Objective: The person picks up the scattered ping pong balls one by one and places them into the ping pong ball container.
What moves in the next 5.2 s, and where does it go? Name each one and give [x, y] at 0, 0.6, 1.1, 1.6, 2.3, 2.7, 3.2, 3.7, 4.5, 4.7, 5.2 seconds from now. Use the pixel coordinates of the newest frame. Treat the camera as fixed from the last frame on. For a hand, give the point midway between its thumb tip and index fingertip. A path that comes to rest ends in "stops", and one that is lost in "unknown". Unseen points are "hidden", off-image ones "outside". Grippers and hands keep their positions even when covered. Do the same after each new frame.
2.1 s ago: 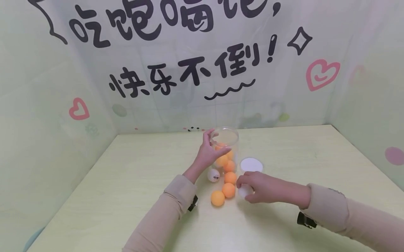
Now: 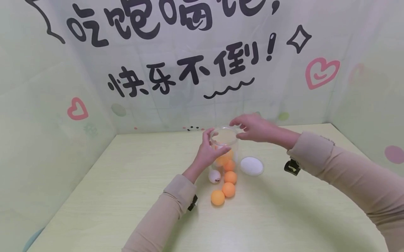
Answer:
white ping pong ball: [233, 141] [231, 151] stops
white ping pong ball: [215, 177] [215, 177] [215, 177] [215, 177] [215, 177] [215, 174] [212, 176] [205, 166] [200, 141] [202, 135] [212, 126]
left hand: [216, 138] [216, 137] [216, 137] [216, 138] [210, 147] [209, 168] [208, 177] [200, 168] [195, 141] [197, 135] [208, 127]
right hand: [228, 131] [225, 140] stops

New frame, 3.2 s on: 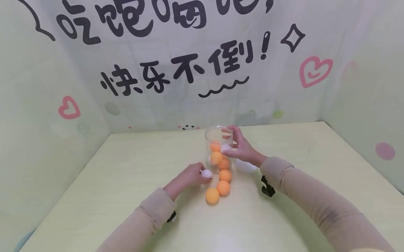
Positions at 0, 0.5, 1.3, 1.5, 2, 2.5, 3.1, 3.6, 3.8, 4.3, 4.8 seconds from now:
white ping pong ball: [206, 175] [199, 166] [194, 140] [196, 134] [206, 125] [214, 130] [213, 149] stops
left hand: [203, 177] [195, 168] [190, 140] [192, 134] [202, 126] [207, 129] [203, 131] [199, 144] [202, 158] [208, 190] [207, 198]

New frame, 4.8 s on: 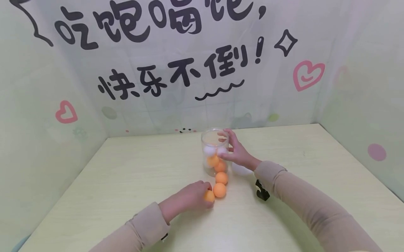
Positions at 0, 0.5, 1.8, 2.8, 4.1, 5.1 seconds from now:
light orange ping pong ball: [208, 197] [202, 192] [189, 149] [204, 130] [218, 141] [218, 141]
orange ping pong ball: [220, 190] [220, 190] [220, 190] [220, 190] [220, 190] [209, 198]
left hand: [204, 199] [199, 193] [186, 147] [201, 129] [215, 182] [204, 200]

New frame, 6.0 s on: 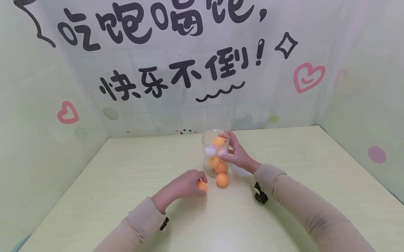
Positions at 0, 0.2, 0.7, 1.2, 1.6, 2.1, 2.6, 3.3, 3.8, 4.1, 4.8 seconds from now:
orange ping pong ball: [201, 186] [199, 181] [195, 173] [193, 163] [192, 155] [191, 146] [193, 139] [204, 133] [210, 139] stops
left hand: [198, 188] [197, 183] [193, 174] [190, 161] [190, 154] [189, 145] [191, 137] [201, 133] [204, 134] [203, 139] [214, 178]

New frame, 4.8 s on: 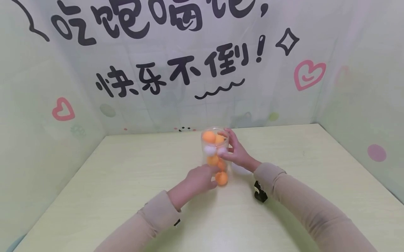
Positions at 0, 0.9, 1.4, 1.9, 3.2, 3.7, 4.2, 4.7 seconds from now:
orange ping pong ball: [222, 178] [213, 182] [210, 180] [207, 173] [200, 150] [210, 134] [222, 136] [221, 137]
left hand: [214, 177] [209, 181] [207, 182] [203, 174] [199, 150] [209, 133] [213, 132] [213, 135]

